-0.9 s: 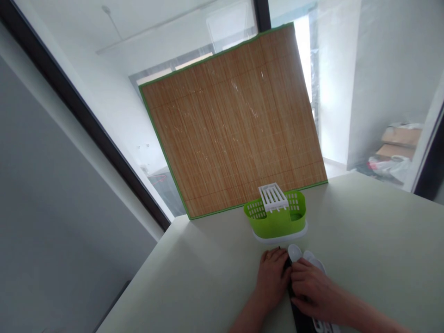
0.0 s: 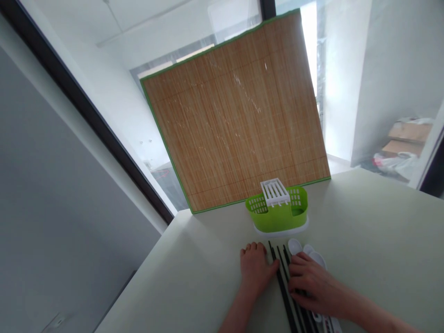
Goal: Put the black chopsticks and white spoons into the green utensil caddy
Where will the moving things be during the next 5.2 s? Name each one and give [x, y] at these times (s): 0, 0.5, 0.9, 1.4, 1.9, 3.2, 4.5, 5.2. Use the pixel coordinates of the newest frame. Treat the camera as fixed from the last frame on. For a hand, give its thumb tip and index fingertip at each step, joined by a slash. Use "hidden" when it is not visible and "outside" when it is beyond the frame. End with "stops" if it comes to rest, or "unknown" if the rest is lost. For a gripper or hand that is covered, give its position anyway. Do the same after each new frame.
pair of black chopsticks: [282, 287] [262, 261] [265, 249] [278, 260] [276, 260] [261, 194] stops
pair of black chopsticks: [291, 290] [291, 290] [291, 290] [291, 290] [291, 290] [291, 290] [287, 288] [268, 292]
left hand: [275, 261]/[266, 254] [255, 260]/[260, 261] [260, 240]/[260, 238] [280, 260]/[278, 252] [277, 258]/[278, 255] [259, 187]/[258, 187] [282, 277]/[273, 272] [265, 273]/[263, 267]
right hand: [293, 294]/[295, 298] [292, 291]/[295, 294] [289, 289]/[279, 260] [282, 283]/[281, 286] [281, 285]/[281, 287] [288, 294]/[288, 291] [292, 297]/[297, 304] [295, 291]/[298, 294]

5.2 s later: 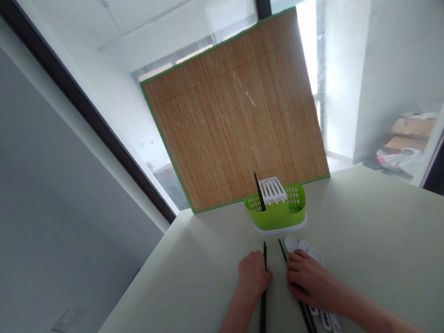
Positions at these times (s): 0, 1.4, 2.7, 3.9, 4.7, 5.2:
pair of black chopsticks: [264, 287] [276, 261] [256, 193] stops
pair of black chopsticks: [296, 287] [296, 287] [296, 287] [290, 281] [247, 256] [249, 263]
left hand: [263, 269]/[262, 263] [274, 258]/[280, 255] [258, 188]/[254, 190] [292, 279]/[286, 273] [243, 263]/[243, 261] [250, 251]/[251, 251]
right hand: [292, 287]/[295, 289] [282, 281]/[288, 285] [287, 270]/[286, 275] [298, 260]/[298, 266] [296, 264]/[291, 268] [290, 272]/[283, 268]

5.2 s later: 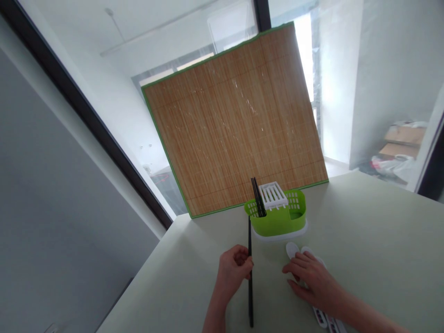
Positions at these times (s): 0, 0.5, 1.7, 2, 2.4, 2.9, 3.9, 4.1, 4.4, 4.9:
pair of black chopsticks: [250, 272] [276, 259] [286, 273] [247, 217] [247, 192] [253, 197] stops
left hand: [251, 259]/[251, 258] [280, 268]/[282, 264] [288, 275]/[291, 273] [244, 215]/[244, 210] [244, 183]/[242, 183] [253, 194]/[252, 196] unknown
right hand: [292, 281]/[285, 276] [290, 293]/[287, 294] [287, 294]/[285, 298] [291, 289]/[281, 280] [291, 288]/[287, 291] [290, 289]/[292, 295] [300, 256]/[295, 244] [302, 259]/[297, 243] [303, 259]/[300, 250] [304, 254]/[305, 259]

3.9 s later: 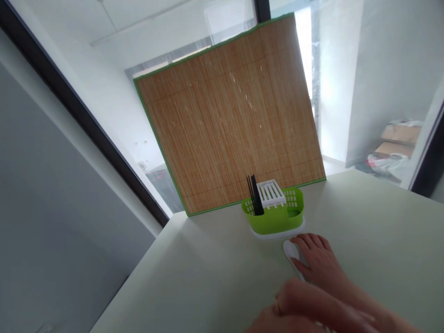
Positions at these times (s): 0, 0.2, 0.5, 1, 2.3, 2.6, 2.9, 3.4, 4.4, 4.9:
white plastic spoon: [297, 265] [297, 265] [297, 265] [297, 265] [245, 195] [248, 206] stops
white plastic spoon: [321, 293] [321, 293] [321, 293] [321, 293] [321, 293] [321, 293] [321, 293] [321, 293] [263, 232] [248, 196]
right hand: [296, 255]/[292, 243] [298, 258]/[294, 242] [299, 258]/[297, 249] [300, 253]/[301, 258] [300, 245]/[297, 248] [300, 250]/[297, 248] [300, 253]/[297, 252] [298, 253]/[298, 256] [306, 239]/[305, 242] [308, 246]/[310, 254]

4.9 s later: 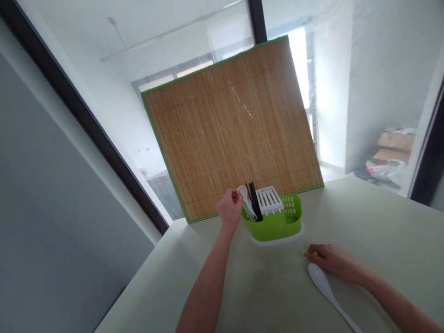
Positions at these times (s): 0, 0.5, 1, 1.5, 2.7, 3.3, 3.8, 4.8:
white plastic spoon: [331, 296] [331, 296] [331, 294] [304, 271] [232, 198] [250, 208] stops
left hand: [239, 193]/[238, 195] [245, 205]/[243, 207] [246, 212]/[244, 214] [293, 268]/[291, 259] [224, 195]/[222, 202] [244, 205]/[243, 209] [246, 207]/[244, 210] [246, 201]/[245, 202]
right hand: [307, 253]/[310, 260] [306, 260]/[308, 265] [315, 269]/[311, 268] [307, 244]/[303, 243] [302, 266]/[294, 254] [298, 267]/[289, 260] [297, 267]/[288, 263] [297, 268]/[288, 265]

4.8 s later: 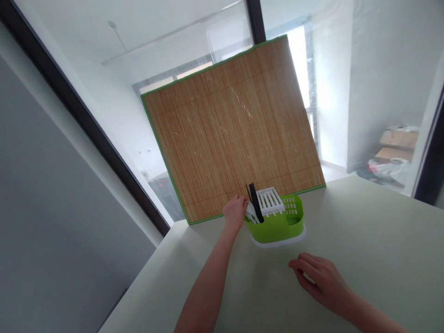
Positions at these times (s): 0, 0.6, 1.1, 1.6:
left hand: [247, 202]/[245, 203] [244, 201]/[242, 204] [270, 262]/[270, 269] [296, 301]/[293, 300]
right hand: [299, 270]/[290, 268] [299, 271]/[290, 269] [304, 251]/[298, 237] [264, 217]/[288, 200]

